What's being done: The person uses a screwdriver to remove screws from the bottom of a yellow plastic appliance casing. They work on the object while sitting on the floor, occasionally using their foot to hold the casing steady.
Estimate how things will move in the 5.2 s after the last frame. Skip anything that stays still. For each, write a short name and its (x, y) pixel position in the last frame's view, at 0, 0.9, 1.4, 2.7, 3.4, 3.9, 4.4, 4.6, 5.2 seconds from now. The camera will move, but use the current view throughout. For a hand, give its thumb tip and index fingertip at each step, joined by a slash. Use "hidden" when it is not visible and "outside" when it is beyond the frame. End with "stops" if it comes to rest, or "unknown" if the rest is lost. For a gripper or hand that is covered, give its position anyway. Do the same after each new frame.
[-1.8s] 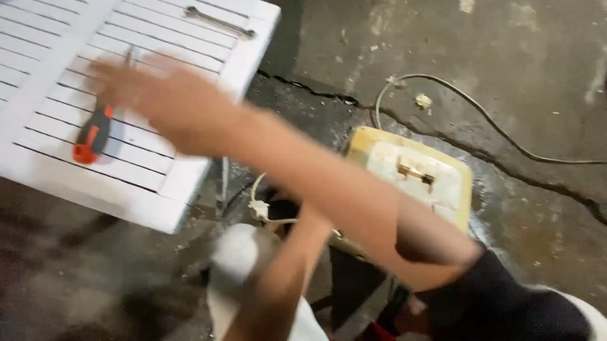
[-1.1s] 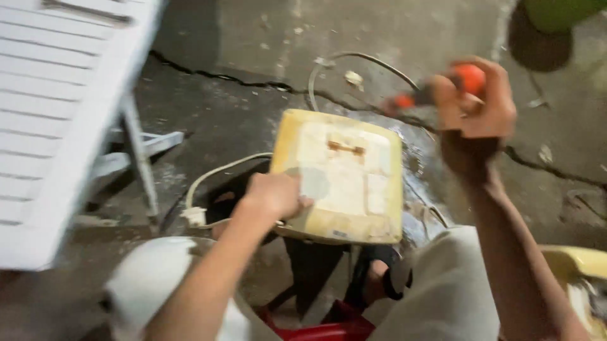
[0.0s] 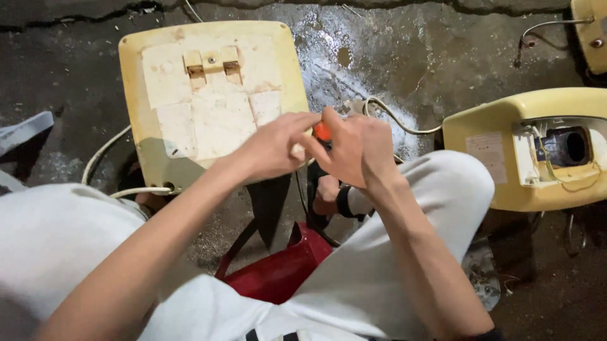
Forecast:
orange and gray screwdriver: (321, 135) (328, 195) (328, 201) (326, 198) (327, 196) (327, 190) (336, 193) (344, 188) (366, 153)
left hand: (303, 157)/(323, 123) (329, 214)/(321, 176) (332, 218)/(326, 185) (332, 224)/(298, 193) (297, 201)/(289, 185) (306, 224)/(308, 219) (302, 228)/(295, 222) (303, 230)/(295, 224) (288, 163)/(279, 148)
right hand: (305, 138)/(331, 133) (331, 211)/(335, 194) (337, 224)/(318, 203) (329, 216)/(340, 207) (327, 192)/(341, 224) (330, 202)/(339, 197) (340, 192)/(352, 209) (339, 200)/(357, 202) (362, 133)/(378, 144)

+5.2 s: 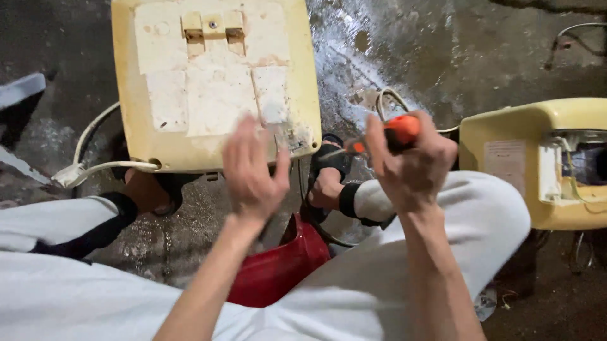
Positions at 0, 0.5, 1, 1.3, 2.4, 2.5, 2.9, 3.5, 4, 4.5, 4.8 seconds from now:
orange and gray screwdriver: (376, 141) (390, 137) (370, 158) (360, 164) (371, 162) (368, 161) (359, 156) (340, 173) (333, 190) (331, 181) (333, 187)
square yellow appliance casing with white base: (216, 72) (217, 72) (222, 82) (223, 84) (219, 86) (219, 86) (220, 87) (218, 89) (217, 93) (212, 85) (216, 87)
left hand: (285, 145)/(276, 127) (273, 102)/(246, 72) (273, 106)/(248, 74) (274, 105)/(250, 74) (273, 108)/(249, 78) (273, 109)/(248, 80) (274, 110)/(248, 81) (274, 114)/(250, 86) (272, 125)/(246, 95) (259, 125)/(238, 94) (261, 126)/(239, 96)
right hand: (373, 117)/(391, 132) (404, 123)/(414, 129) (378, 147)/(387, 154) (363, 160)/(376, 157) (375, 165)/(392, 155) (374, 168)/(392, 156) (364, 162)/(378, 150) (338, 176)/(367, 186) (329, 199)/(354, 221) (337, 177)/(343, 207) (341, 208)/(359, 197)

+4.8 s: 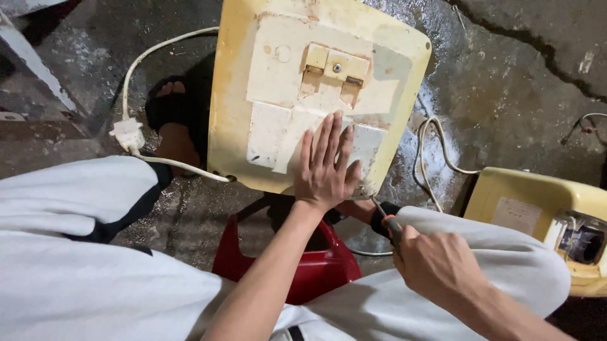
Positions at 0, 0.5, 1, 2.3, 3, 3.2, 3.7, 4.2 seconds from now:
orange and gray screwdriver: (393, 227) (385, 230) (423, 206) (429, 188) (418, 188) (423, 187) (423, 185) (433, 191)
left hand: (359, 160)/(351, 125) (369, 204)/(382, 185) (408, 198)/(406, 207) (407, 181)/(403, 186) (408, 194)/(417, 180) (406, 187)/(404, 189) (403, 185)/(412, 176) (416, 190)/(422, 179)
right hand: (397, 251)/(416, 246) (406, 249)/(405, 232) (425, 206)/(446, 225) (435, 195)/(452, 196) (437, 205)/(444, 195) (434, 200)/(446, 183) (433, 200)/(445, 186) (448, 189)/(460, 184)

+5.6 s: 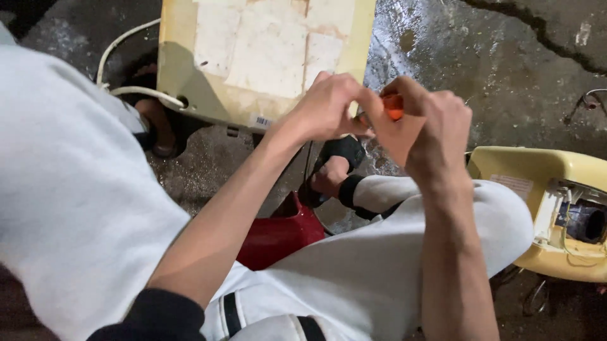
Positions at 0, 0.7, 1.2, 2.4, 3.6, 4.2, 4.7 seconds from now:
orange and gray screwdriver: (377, 112) (392, 114) (390, 116) (386, 128) (388, 126) (387, 129) (384, 139)
left hand: (366, 127)/(382, 122) (374, 126)/(391, 91) (367, 108)/(374, 94) (345, 123)/(364, 127) (391, 122)/(383, 147) (343, 96)/(353, 78) (322, 107)/(321, 98)
right hand: (376, 106)/(384, 103) (413, 97)/(420, 96) (403, 105)/(412, 102) (366, 132)/(398, 113) (373, 114)/(401, 101) (387, 114)/(401, 115) (396, 115)/(417, 145)

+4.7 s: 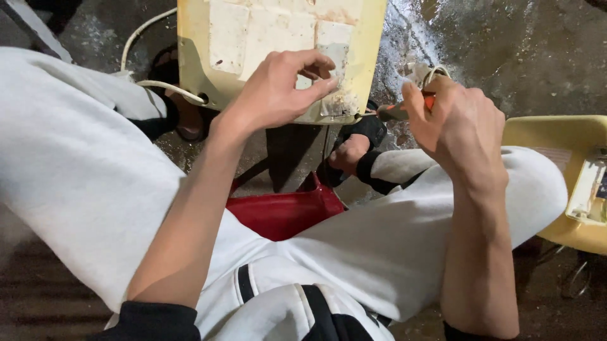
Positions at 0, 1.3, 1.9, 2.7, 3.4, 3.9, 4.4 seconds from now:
orange and gray screwdriver: (399, 112) (363, 166) (356, 156) (352, 168) (363, 177) (387, 145) (385, 89)
left hand: (334, 83)/(334, 74) (363, 146)/(368, 169) (363, 145)/(356, 159) (364, 152)/(362, 164) (370, 165)/(364, 177) (384, 121)/(380, 153) (354, 150)/(380, 166)
right hand: (411, 87)/(433, 117) (356, 183)/(375, 181) (375, 165)/(367, 147) (349, 191)/(360, 171) (351, 201)/(364, 190) (384, 145)/(405, 150) (387, 89)/(395, 78)

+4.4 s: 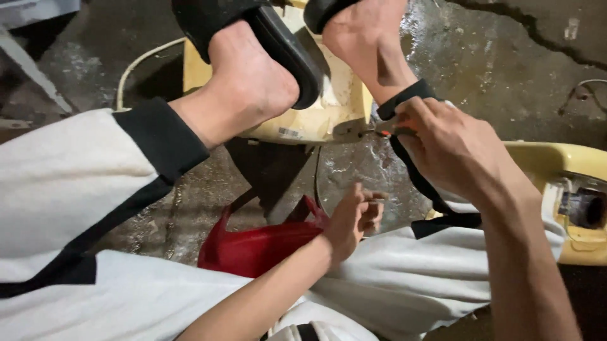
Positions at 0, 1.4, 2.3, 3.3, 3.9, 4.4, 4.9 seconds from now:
orange and gray screwdriver: (397, 133) (395, 148) (373, 201) (373, 197) (377, 203) (374, 194) (374, 206)
left hand: (361, 182)/(385, 196) (400, 167)/(412, 149) (372, 213)/(384, 197) (352, 182)/(365, 185) (385, 189)/(377, 208) (375, 186)/(371, 181) (373, 184)/(378, 203)
right hand: (400, 133)/(406, 122) (410, 156)/(413, 151) (369, 229)/(380, 221) (368, 228)/(374, 197) (384, 227)/(392, 211) (371, 207)/(392, 217) (369, 217)/(393, 223)

